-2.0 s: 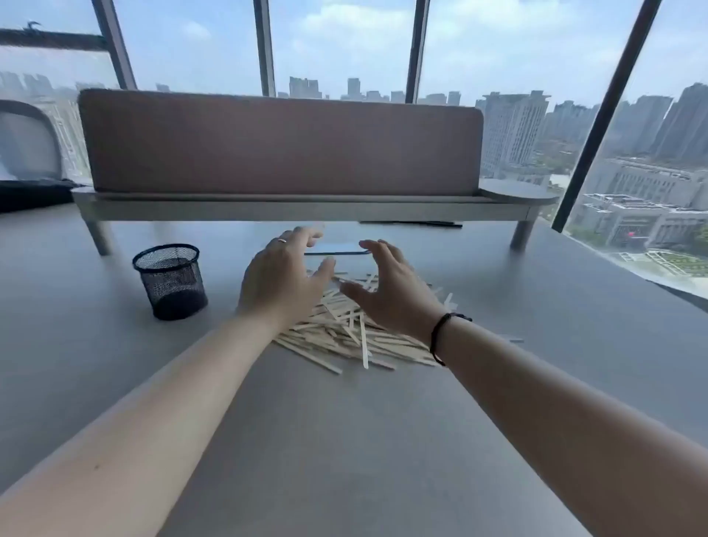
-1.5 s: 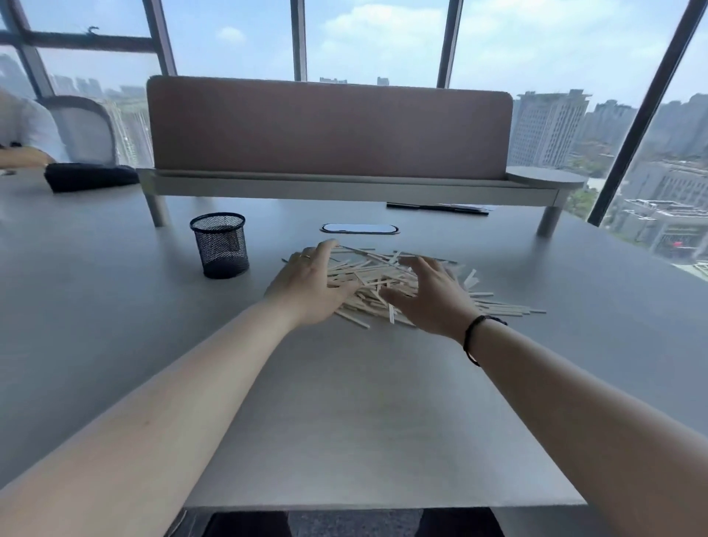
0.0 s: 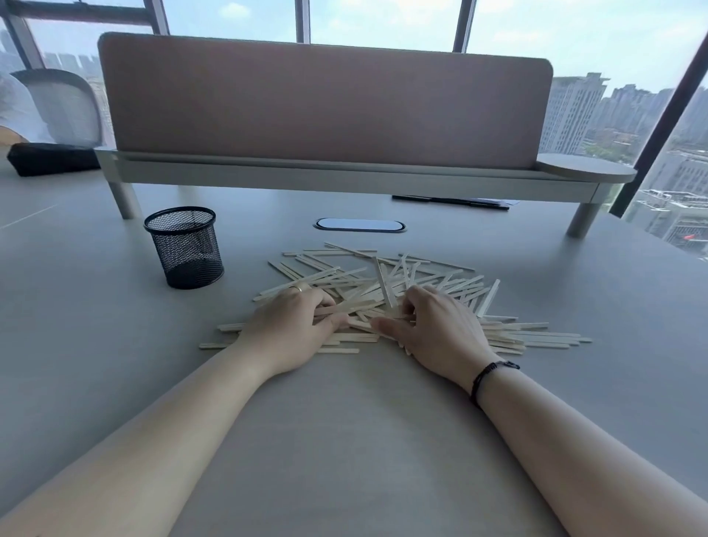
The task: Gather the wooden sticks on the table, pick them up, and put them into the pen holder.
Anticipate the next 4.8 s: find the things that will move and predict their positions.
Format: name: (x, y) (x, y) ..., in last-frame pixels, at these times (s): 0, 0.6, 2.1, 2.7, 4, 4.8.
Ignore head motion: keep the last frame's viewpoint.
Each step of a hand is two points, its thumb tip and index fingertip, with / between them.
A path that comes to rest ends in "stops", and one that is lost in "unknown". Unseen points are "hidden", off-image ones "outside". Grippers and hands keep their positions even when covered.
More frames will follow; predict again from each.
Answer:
bunch of wooden sticks: (321, 318) (331, 325) (332, 305) (258, 200) (288, 275) (289, 304)
bunch of wooden sticks: (407, 314) (409, 318) (444, 251) (405, 270) (379, 314) (374, 318)
left hand: (348, 314)/(336, 309) (370, 333)/(339, 331) (371, 320)/(313, 314) (266, 204)/(270, 255) (319, 249)/(310, 268) (337, 265)/(298, 306)
right hand: (372, 320)/(408, 319) (371, 305)/(421, 333) (420, 223)/(447, 272) (395, 210)/(406, 240) (338, 264)/(376, 314) (329, 277)/(363, 319)

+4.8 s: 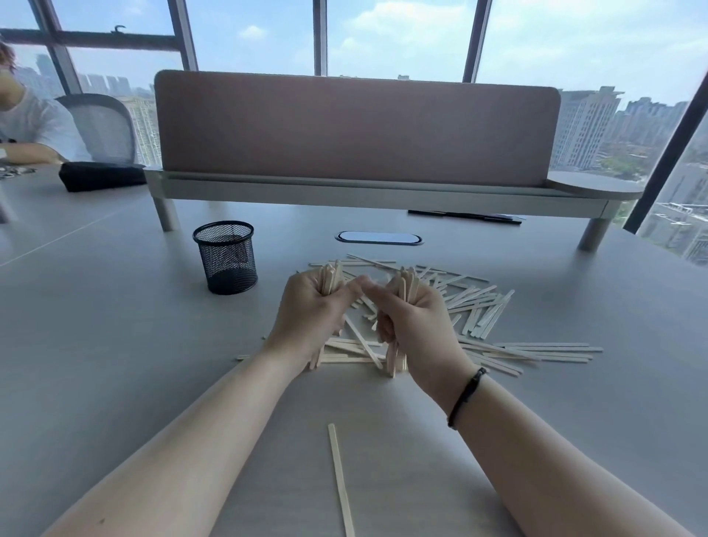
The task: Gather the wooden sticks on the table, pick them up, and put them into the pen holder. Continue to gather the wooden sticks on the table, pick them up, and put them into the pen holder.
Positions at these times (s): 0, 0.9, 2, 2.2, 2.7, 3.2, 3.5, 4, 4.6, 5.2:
black mesh pen holder: (227, 258) (227, 258) (265, 294) (260, 299) (258, 296) stops
bunch of wooden sticks: (325, 308) (202, 180) (257, 282) hidden hidden hidden hidden hidden hidden hidden
bunch of wooden sticks: (399, 321) (389, 320) (282, 207) (266, 257) (267, 260) stops
single wooden stick: (341, 481) (341, 481) (341, 481) (341, 481) (341, 481) (341, 481) (349, 502) (390, 332) hidden hidden
left hand: (368, 273)/(333, 310) (220, 143)/(205, 173) (244, 246)/(230, 228) (241, 238)/(231, 228) (265, 245)/(264, 241) (359, 330)/(358, 330) (377, 326)/(368, 326) (367, 303)/(352, 298) (404, 359)/(390, 298) (406, 348)/(399, 308)
right hand: (363, 284)/(392, 321) (352, 266)/(388, 297) (251, 140)/(267, 183) (228, 187)/(238, 210) (282, 227)/(281, 213) (313, 428)/(359, 409) (319, 445)/(347, 419) (378, 343)/(372, 334) (408, 309)/(417, 276) (391, 309)/(411, 308)

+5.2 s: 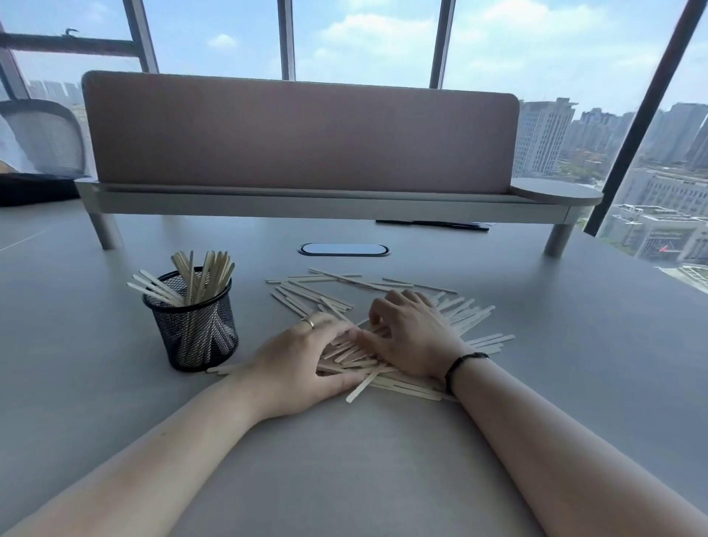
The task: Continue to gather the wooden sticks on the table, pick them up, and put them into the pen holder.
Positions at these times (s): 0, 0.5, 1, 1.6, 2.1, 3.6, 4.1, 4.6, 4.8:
bunch of wooden sticks: (407, 335) (414, 337) (426, 326) (423, 311) (384, 200) (356, 276) (157, 214) (179, 281) (185, 287)
left hand: (366, 377)/(360, 330) (342, 341)/(346, 330) (361, 373)/(347, 307) (349, 363)/(349, 353) (293, 333)/(314, 331) (341, 369)/(328, 335) (288, 350)/(295, 359) (275, 347)/(279, 350) (281, 332)/(287, 330)
right hand: (351, 332)/(375, 327) (362, 316)/(403, 337) (371, 293)/(401, 325) (385, 266)/(423, 314) (411, 105)/(396, 208) (337, 210)/(355, 253) (147, 131)/(173, 181) (160, 222)/(163, 222) (187, 193)/(187, 185)

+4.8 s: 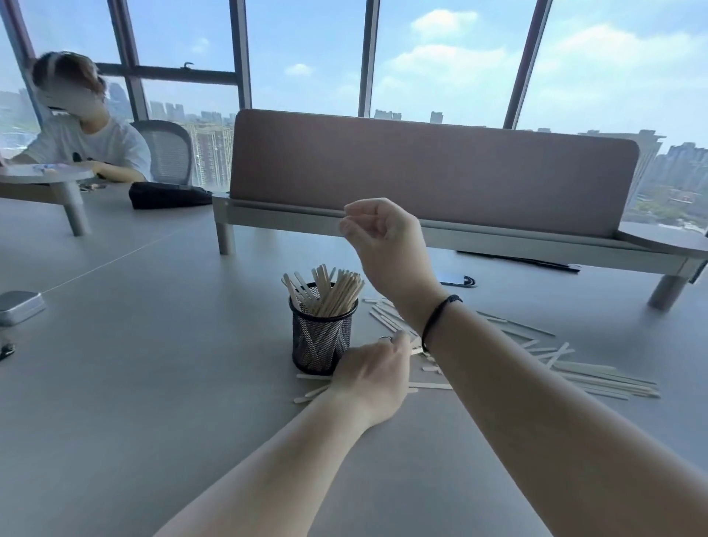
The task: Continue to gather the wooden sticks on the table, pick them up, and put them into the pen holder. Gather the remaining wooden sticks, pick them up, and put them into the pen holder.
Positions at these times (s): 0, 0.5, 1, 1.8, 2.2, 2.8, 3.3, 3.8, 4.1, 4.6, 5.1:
bunch of wooden sticks: hidden hidden (417, 368) (420, 380) (425, 383) (425, 378) (416, 364) (414, 363) (413, 362) (417, 315) (375, 307)
bunch of wooden sticks: hidden hidden (505, 380) (492, 385) (496, 389) (496, 382) (500, 373) (510, 371) (512, 375) (518, 363) (508, 355)
left hand: (396, 351)/(398, 350) (412, 348)/(401, 361) (460, 389)/(415, 364) (459, 406)/(451, 362) (445, 384)/(459, 360) (461, 404)/(454, 377) (416, 364)/(461, 344) (453, 381)/(438, 345) (438, 366)/(421, 357) (422, 325)/(397, 336) (408, 288)/(387, 332)
right hand: (344, 222)/(347, 215) (520, 351)/(533, 337) (469, 366)/(479, 361) (472, 413)/(472, 369) (459, 402)/(485, 385) (457, 386)/(485, 380) (462, 375)/(499, 376) (469, 364)/(515, 383) (469, 365)/(514, 380) (478, 372)/(535, 375) (477, 354)/(528, 371)

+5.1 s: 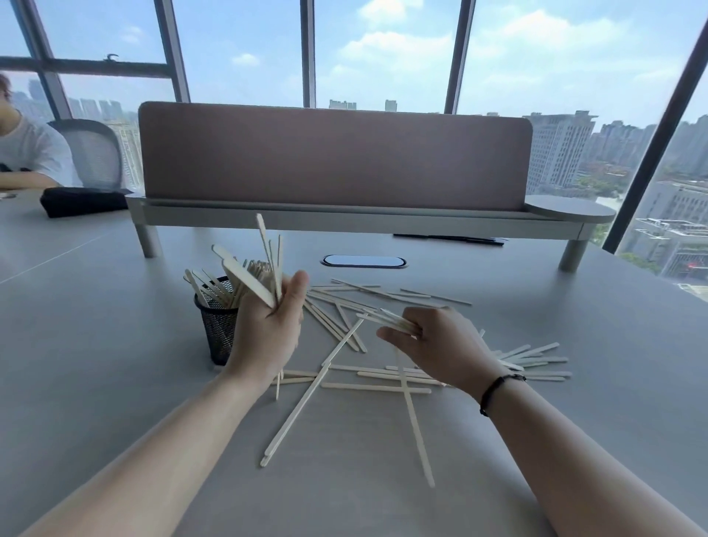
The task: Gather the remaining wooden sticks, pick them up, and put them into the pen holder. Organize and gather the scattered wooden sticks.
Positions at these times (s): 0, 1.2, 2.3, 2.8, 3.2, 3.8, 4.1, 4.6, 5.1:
bunch of wooden sticks: (271, 293) (279, 307) (274, 331) (243, 297) (207, 295) (203, 311) (205, 244) (241, 276) (247, 281)
bunch of wooden sticks: (407, 326) (353, 334) (350, 348) (249, 250) (231, 282) (263, 274) (263, 274) (263, 274) hidden
left hand: (302, 272)/(286, 317) (312, 286)/(295, 329) (315, 287)/(305, 332) (288, 267)/(251, 327) (248, 257)/(228, 319) (175, 244)/(177, 286) (169, 190)/(172, 223) (241, 239)/(252, 238) (356, 315)/(341, 305)
right hand: (381, 328)/(429, 339) (319, 290)/(342, 335) (323, 291)/(358, 324) (257, 137)/(285, 203) (224, 243)/(222, 276) (302, 251)/(312, 206) (351, 340)/(361, 295) (359, 353)/(363, 318) (349, 366)/(359, 334)

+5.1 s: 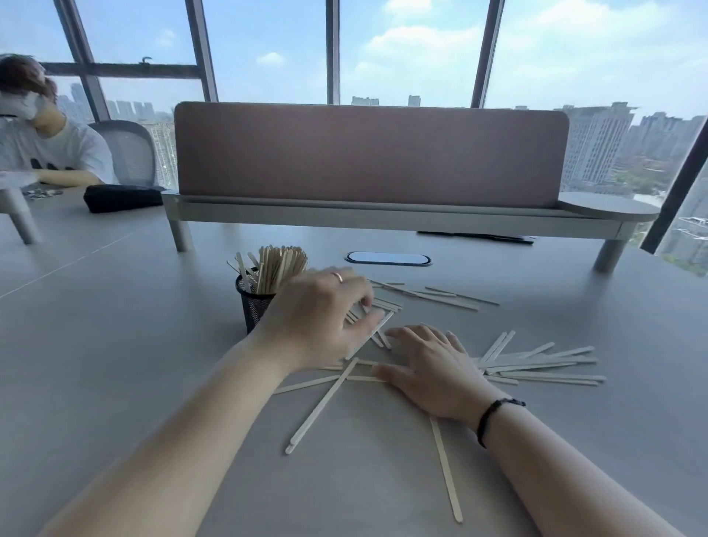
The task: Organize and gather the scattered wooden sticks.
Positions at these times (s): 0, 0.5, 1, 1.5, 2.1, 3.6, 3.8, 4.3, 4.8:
bunch of wooden sticks: (323, 401) (311, 395) (330, 362) (369, 358) (353, 347) (404, 366) (407, 365) (396, 360) (388, 358)
left hand: (383, 311)/(367, 300) (333, 379)/(337, 350) (326, 365)/(339, 356) (371, 361)/(382, 351) (359, 344)/(361, 333) (399, 377)/(375, 340) (393, 375)/(374, 339) (398, 387)/(390, 336) (394, 371)/(389, 338)
right hand: (374, 362)/(384, 331) (412, 349)/(412, 333) (424, 385)/(416, 368) (407, 398)/(408, 358) (424, 382)/(415, 368) (413, 334)/(425, 312) (449, 318)/(463, 294) (407, 351)/(421, 321) (381, 365)/(391, 342)

